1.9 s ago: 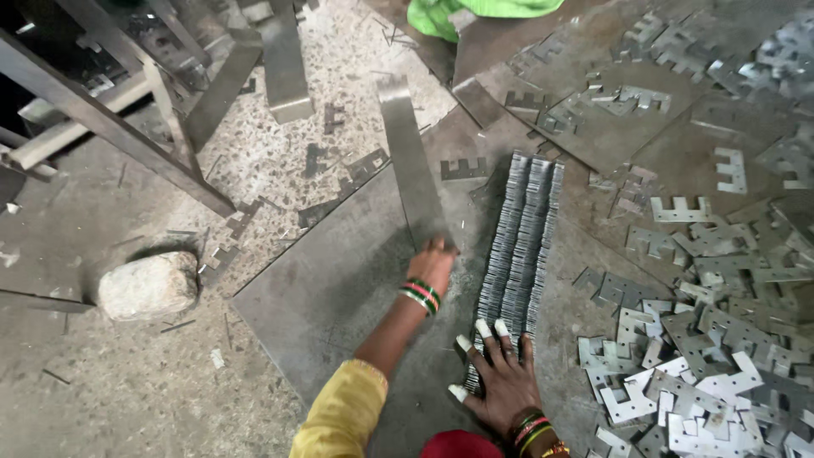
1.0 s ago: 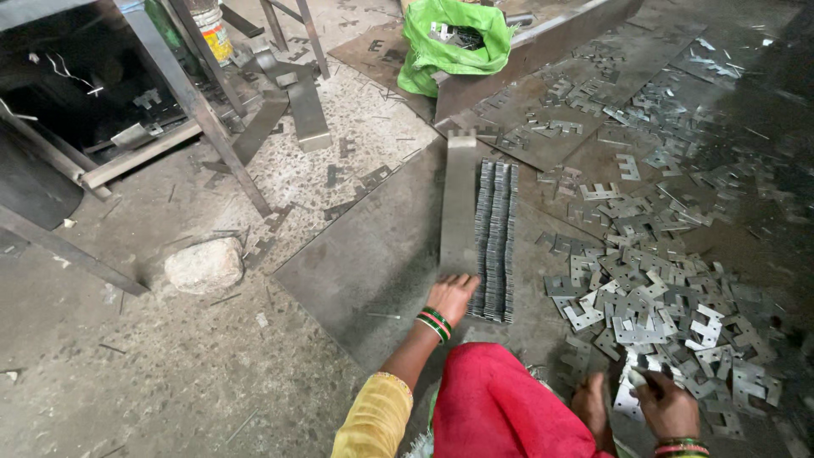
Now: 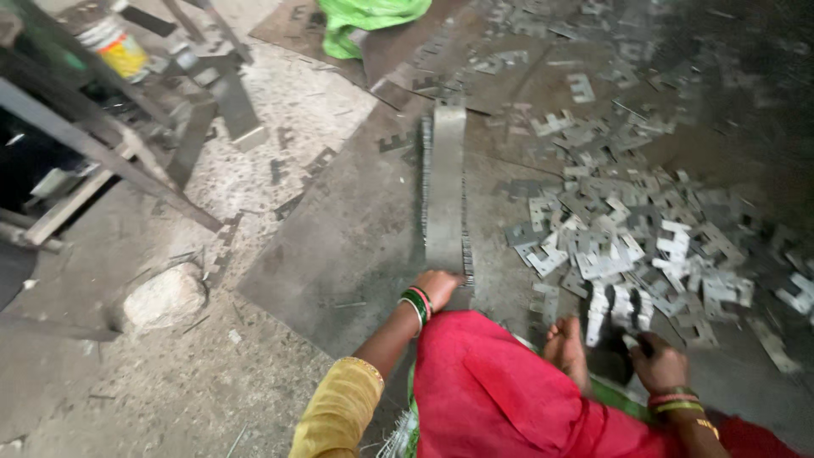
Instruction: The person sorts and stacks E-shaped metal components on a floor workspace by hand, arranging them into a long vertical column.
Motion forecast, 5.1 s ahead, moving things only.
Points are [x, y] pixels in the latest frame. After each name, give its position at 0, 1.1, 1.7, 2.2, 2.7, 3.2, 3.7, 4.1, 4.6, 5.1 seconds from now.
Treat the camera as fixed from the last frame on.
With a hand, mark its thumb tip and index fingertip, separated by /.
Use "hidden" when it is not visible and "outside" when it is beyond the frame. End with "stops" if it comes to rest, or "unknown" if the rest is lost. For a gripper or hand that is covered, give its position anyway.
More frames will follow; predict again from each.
long flat metal strip: [445, 195] [437, 183] [426, 177] [430, 177] [428, 188] [441, 178] [441, 202] stops
thick stack of E-shaped plates: [618, 318] [592, 286] [434, 194] [427, 109] [437, 127] stops
left hand: [448, 282]/[465, 275] [470, 286]/[449, 277] [474, 281]/[450, 277] [472, 271]/[447, 281] [469, 276]/[449, 279] [483, 273]/[458, 261] [655, 362]/[646, 316] [659, 320]/[659, 311] [560, 246]/[552, 254] [569, 240]/[565, 246]
right hand: [629, 339]/[635, 326] [589, 288]/[591, 284] [443, 209]/[436, 184] [433, 133]/[434, 101] [513, 184]/[521, 151] [746, 376]/[779, 339] outside outside [640, 342]/[639, 316] [601, 261]/[594, 245]

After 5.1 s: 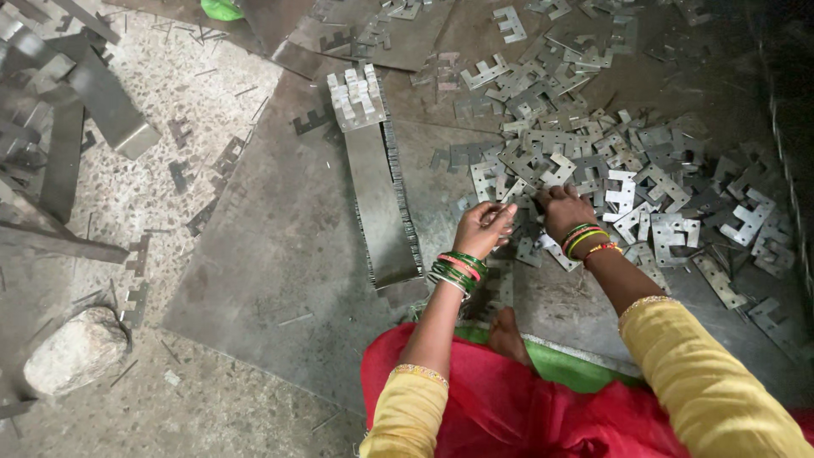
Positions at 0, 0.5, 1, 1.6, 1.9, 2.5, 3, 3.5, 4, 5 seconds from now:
bunch of E-shaped metal plates: hidden hidden [502, 225] [512, 237] [504, 242] [508, 238] [509, 243] [508, 239] [500, 232] [496, 230]
left hand: [511, 209]/[509, 214] [511, 217]/[508, 219] [515, 221]/[511, 224] [509, 213]/[521, 217] [507, 221]/[509, 219] [517, 232]/[514, 218] [513, 217]/[515, 217] [511, 211]/[510, 210] [483, 192]/[501, 198] [491, 205]/[488, 205]
right hand: [548, 218]/[539, 201] [548, 221]/[542, 202] [555, 234]/[555, 205] [568, 248]/[563, 223] [570, 249]/[566, 231] [592, 267]/[583, 243] [560, 249]/[561, 222] [582, 227]/[578, 214] [577, 231]/[559, 217] [586, 211]/[600, 199]

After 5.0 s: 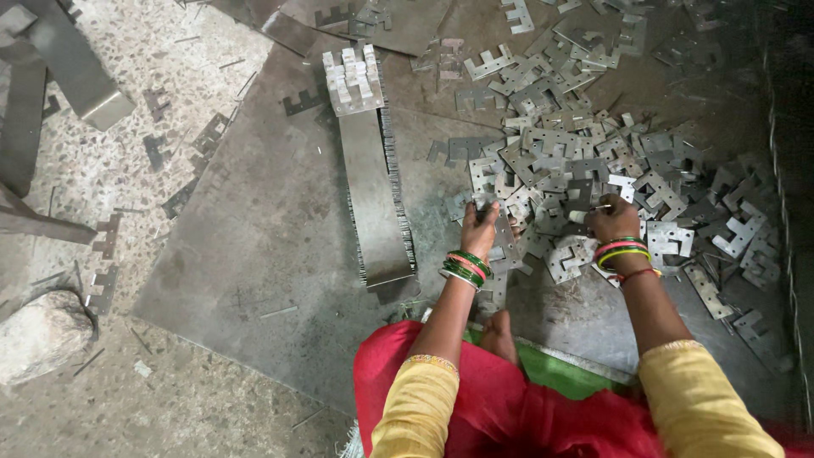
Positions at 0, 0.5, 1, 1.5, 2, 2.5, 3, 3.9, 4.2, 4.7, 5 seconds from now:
bunch of E-shaped metal plates: [499, 229] [496, 222] [502, 229] [470, 218] [503, 232] [501, 225] [496, 225] [492, 225] [498, 238] [503, 234] [507, 239]
left hand: [496, 204]/[492, 203] [452, 189]/[503, 201] [462, 189]/[511, 202] [425, 186]/[470, 187] [465, 190]/[478, 203] [463, 189]/[476, 191] [448, 187]/[488, 185] [445, 187]/[489, 192] [463, 179]/[502, 190] [479, 188]/[511, 203] [480, 187]/[493, 190]
right hand: [590, 215]/[605, 204] [570, 231]/[568, 214] [541, 216]/[540, 193] [546, 252]/[534, 230] [563, 234]/[534, 213] [561, 201]/[566, 181] [559, 244]/[561, 218] [534, 245]/[528, 210] [572, 217]/[567, 194] [572, 260]/[550, 250] [579, 235]/[581, 212]

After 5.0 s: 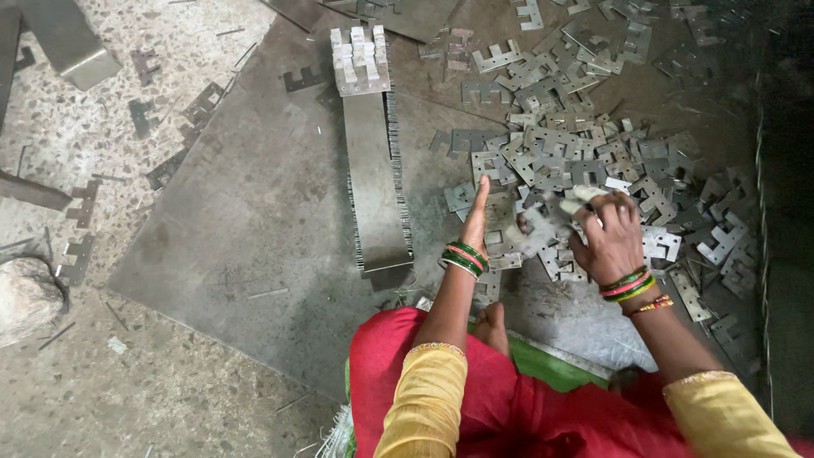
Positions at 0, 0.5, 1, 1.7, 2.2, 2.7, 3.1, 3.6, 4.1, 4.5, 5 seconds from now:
bunch of E-shaped metal plates: [502, 235] [516, 234] [511, 236] [510, 235] [511, 233] [528, 249] [531, 254] [524, 244] [523, 230] [515, 236] [518, 239]
left hand: [482, 181]/[490, 186] [502, 195]/[523, 203] [488, 188]/[519, 199] [491, 189]/[498, 186] [510, 202]/[519, 202] [510, 208]/[534, 220] [529, 217]/[532, 217] [511, 202]/[522, 212] [495, 191]/[531, 200] [496, 198]/[513, 203] [497, 198]/[510, 198]
right hand: [575, 236]/[580, 213] [583, 274]/[596, 262] [542, 261]/[566, 246] [538, 262]/[550, 248] [527, 293]/[546, 279] [617, 242]/[625, 231] [616, 274]/[619, 270] [552, 180]/[568, 144] [555, 228]/[563, 193] [582, 226]/[594, 196] [582, 221]/[574, 204]

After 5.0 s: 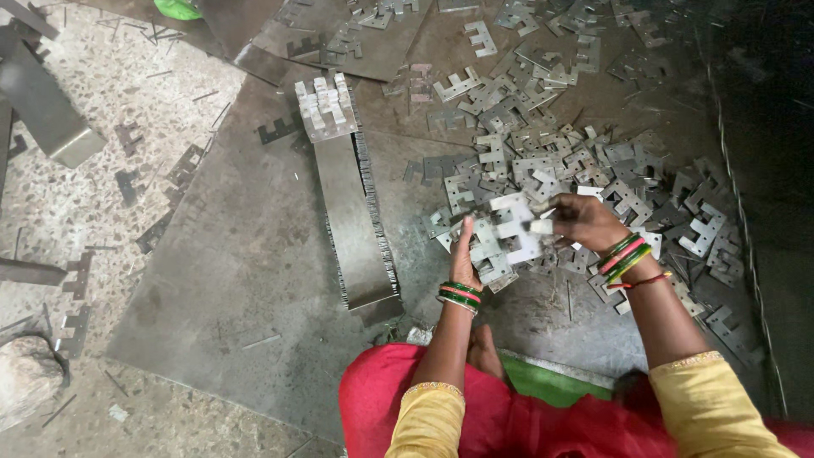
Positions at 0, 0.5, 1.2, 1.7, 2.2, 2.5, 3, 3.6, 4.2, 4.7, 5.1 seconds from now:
left hand: [465, 219]/[479, 217] [474, 221]/[486, 223] [472, 223]/[480, 222] [467, 219]/[471, 218] [479, 223]/[484, 222] [463, 218]/[472, 219] [482, 222]/[472, 220] [479, 228]/[491, 226] [447, 223]/[483, 223] [456, 217]/[475, 219] [456, 215]/[472, 215]
right hand: [550, 229]/[541, 214] [530, 254]/[532, 236] [519, 235]/[523, 215] [543, 232]/[532, 208] [565, 240]/[574, 221] [560, 225]/[561, 210] [528, 227]/[513, 201] [540, 185]/[530, 162] [534, 202]/[542, 186] [558, 209]/[559, 194] [516, 216]/[533, 190]

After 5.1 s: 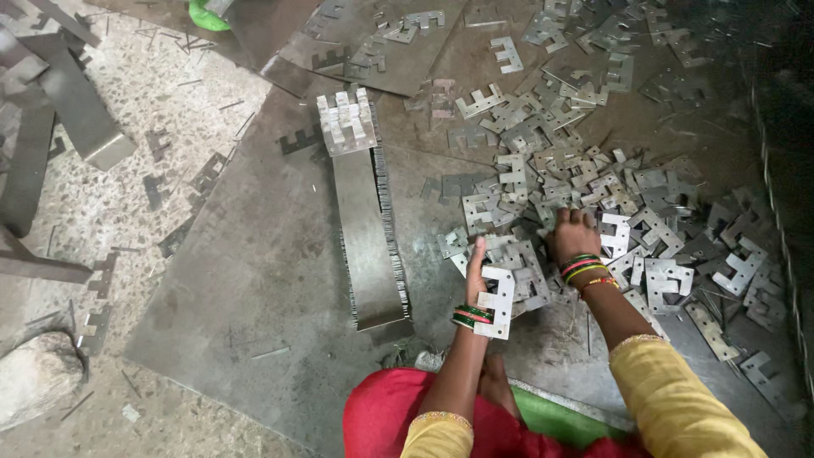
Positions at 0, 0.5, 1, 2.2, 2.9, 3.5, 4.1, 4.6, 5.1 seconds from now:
bunch of E-shaped metal plates: [511, 279] [500, 273] [460, 231] [376, 240] [378, 246] [375, 249] [376, 179] [380, 168] [359, 126]
left hand: [480, 237]/[497, 237] [480, 238]/[493, 240] [471, 225]/[471, 216] [301, 238]/[350, 225] [314, 237]/[341, 208] [379, 264]/[360, 224] [370, 194]/[369, 145] [374, 194]/[367, 155] [357, 152]/[346, 109]
right hand: [544, 236]/[564, 210] [577, 255]/[575, 238] [498, 258]/[485, 229] [381, 266]/[396, 203] [390, 275]/[403, 209] [393, 273]/[392, 210] [412, 323]/[387, 308] [410, 322]/[389, 310] [409, 326]/[395, 315]

